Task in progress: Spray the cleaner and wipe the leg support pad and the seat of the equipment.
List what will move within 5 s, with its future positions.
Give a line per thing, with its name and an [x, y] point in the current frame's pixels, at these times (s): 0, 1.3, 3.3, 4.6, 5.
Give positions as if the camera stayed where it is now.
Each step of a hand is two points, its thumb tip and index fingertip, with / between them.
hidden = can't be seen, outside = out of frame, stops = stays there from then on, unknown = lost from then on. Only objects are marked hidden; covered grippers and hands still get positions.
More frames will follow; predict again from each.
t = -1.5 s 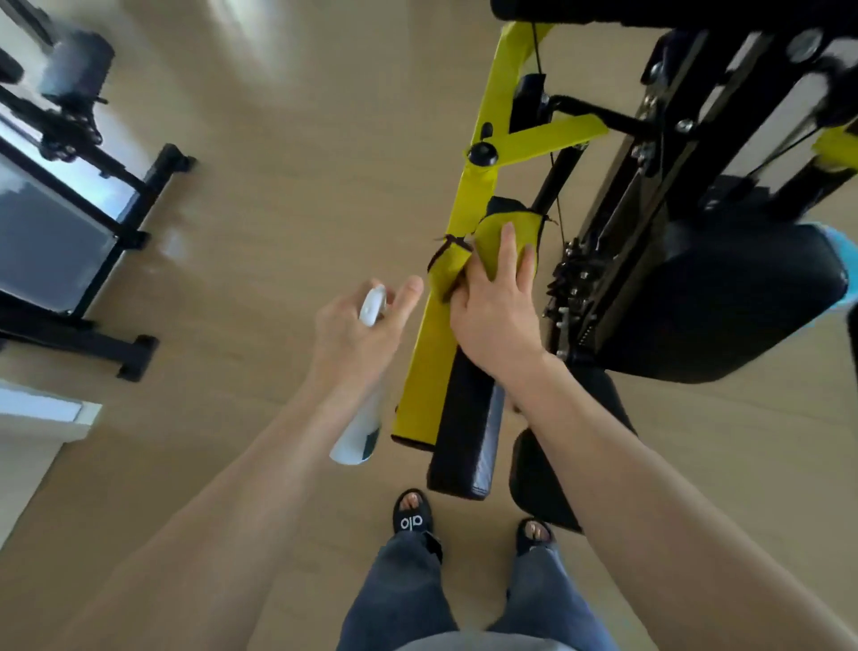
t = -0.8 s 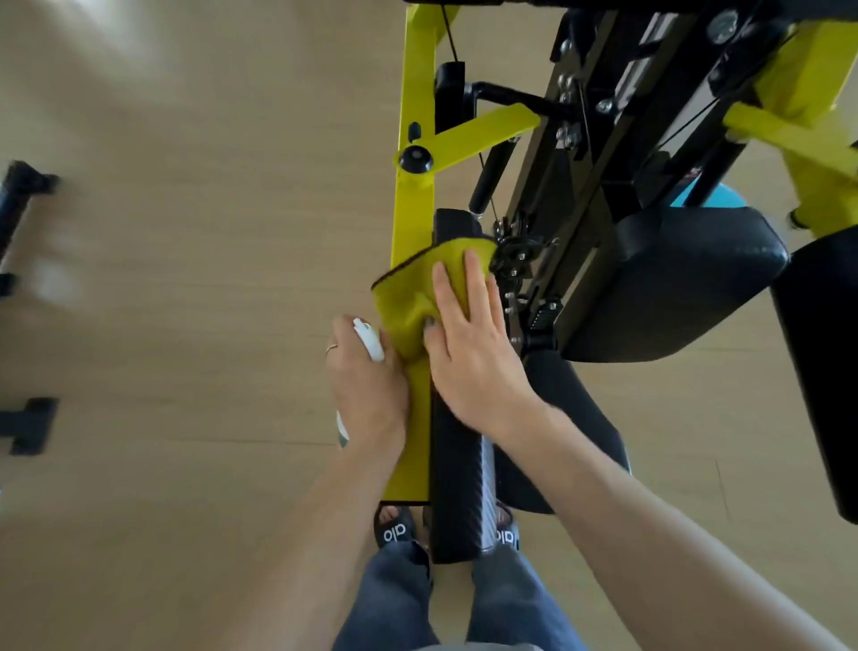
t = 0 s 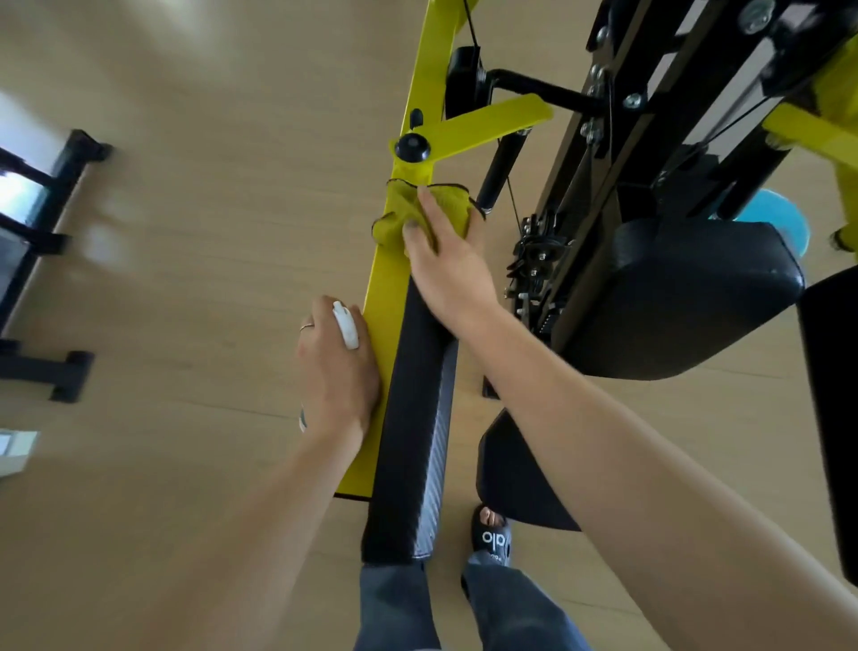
yellow and gray cleaning cloth: [422, 215] [475, 323] [417, 529] [433, 270] [479, 264]
left hand: [342, 305]/[342, 328] [334, 307]/[344, 325] [329, 304]/[338, 308] [339, 311]/[345, 321] [335, 307]/[346, 326]
right hand: [411, 216]/[423, 182] [460, 303]/[421, 331] [442, 503]/[432, 507] [438, 285]/[468, 248] [466, 262]/[423, 284]

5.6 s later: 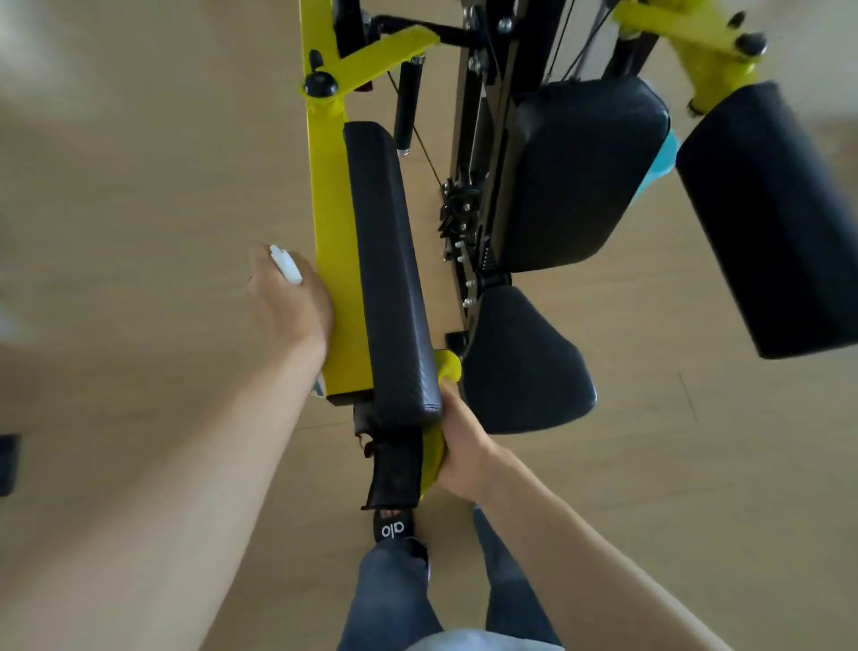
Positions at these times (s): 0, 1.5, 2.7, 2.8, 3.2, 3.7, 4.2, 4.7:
white spray bottle: [298, 306] [568, 483] [551, 496] [550, 490] [574, 472] [554, 473] [526, 462] [506, 454]
yellow and gray cleaning cloth: [422, 440] [674, 393] [607, 389] [590, 391] [590, 384] [594, 398] [597, 391] [550, 355]
left hand: [272, 253]/[287, 269] [560, 385]/[551, 409] [540, 394]/[537, 420] [539, 394]/[534, 412] [583, 364]/[571, 365] [595, 388]/[582, 394] [561, 385]/[550, 381] [522, 386]/[517, 386]
right hand: [428, 369]/[380, 394] [673, 375]/[658, 366] [668, 371]/[625, 362] [643, 368]/[606, 363] [602, 369]/[576, 373] [605, 396]/[589, 336] [617, 373]/[605, 363] [605, 400]/[590, 383]

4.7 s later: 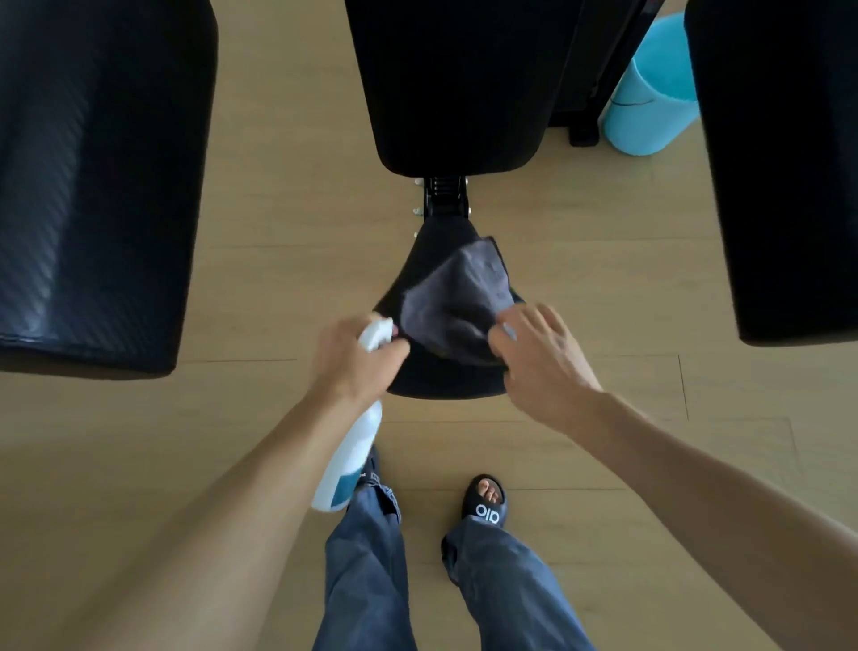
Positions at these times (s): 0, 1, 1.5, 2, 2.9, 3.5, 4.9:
white spray bottle: [353, 430] [351, 326] [349, 330] [350, 336] stops
yellow and gray cleaning cloth: [459, 306] [461, 286] [469, 312] [466, 335] [442, 268] [489, 340] [483, 355]
left hand: [396, 341]/[394, 341] [357, 290]/[364, 307] [363, 297]/[367, 306] [357, 302]/[361, 307] [359, 313]/[365, 310] [355, 304]/[362, 308] [351, 304]/[360, 314]
right hand: [522, 376]/[505, 352] [436, 274]/[448, 244] [440, 315]/[433, 289] [431, 354]/[430, 323] [417, 257]/[414, 237] [482, 310]/[509, 289] [455, 360]/[469, 344]

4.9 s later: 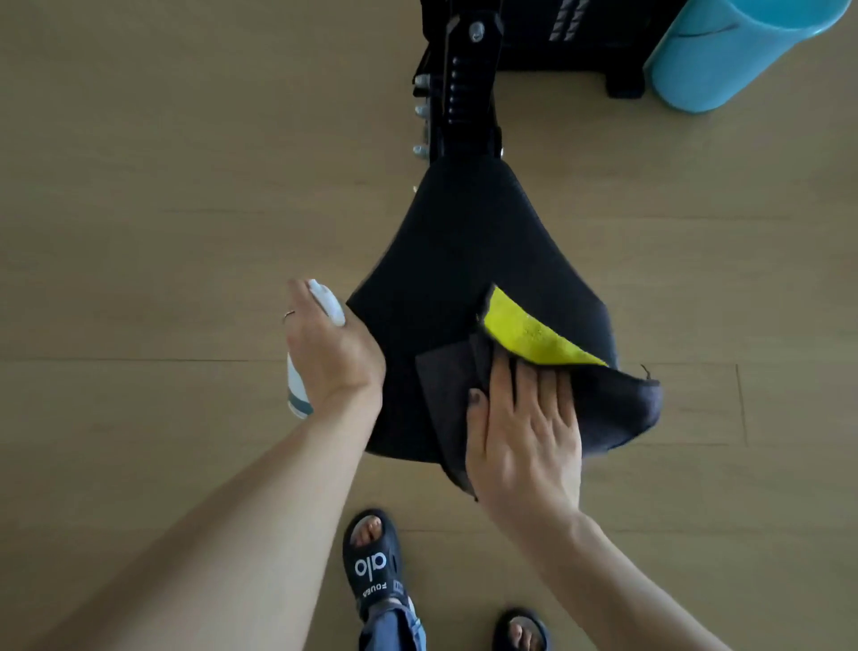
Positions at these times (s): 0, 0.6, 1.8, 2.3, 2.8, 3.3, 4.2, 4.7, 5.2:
white spray bottle: [307, 352] [279, 381] [299, 440] [316, 418] [315, 468] [546, 643] hidden outside outside
yellow and gray cleaning cloth: [534, 387] [454, 240] [482, 400] [574, 277] [570, 425] [661, 591] hidden outside outside
left hand: [306, 294]/[324, 312] [233, 334]/[255, 343] [285, 383]/[302, 398] [300, 365]/[324, 378] [300, 404]/[317, 437] [587, 536]/[565, 558] unknown
right hand: [486, 396]/[508, 365] [382, 242]/[408, 220] [442, 457]/[399, 390] [523, 256]/[540, 216] [596, 420]/[644, 432] [700, 542]/[678, 516] unknown

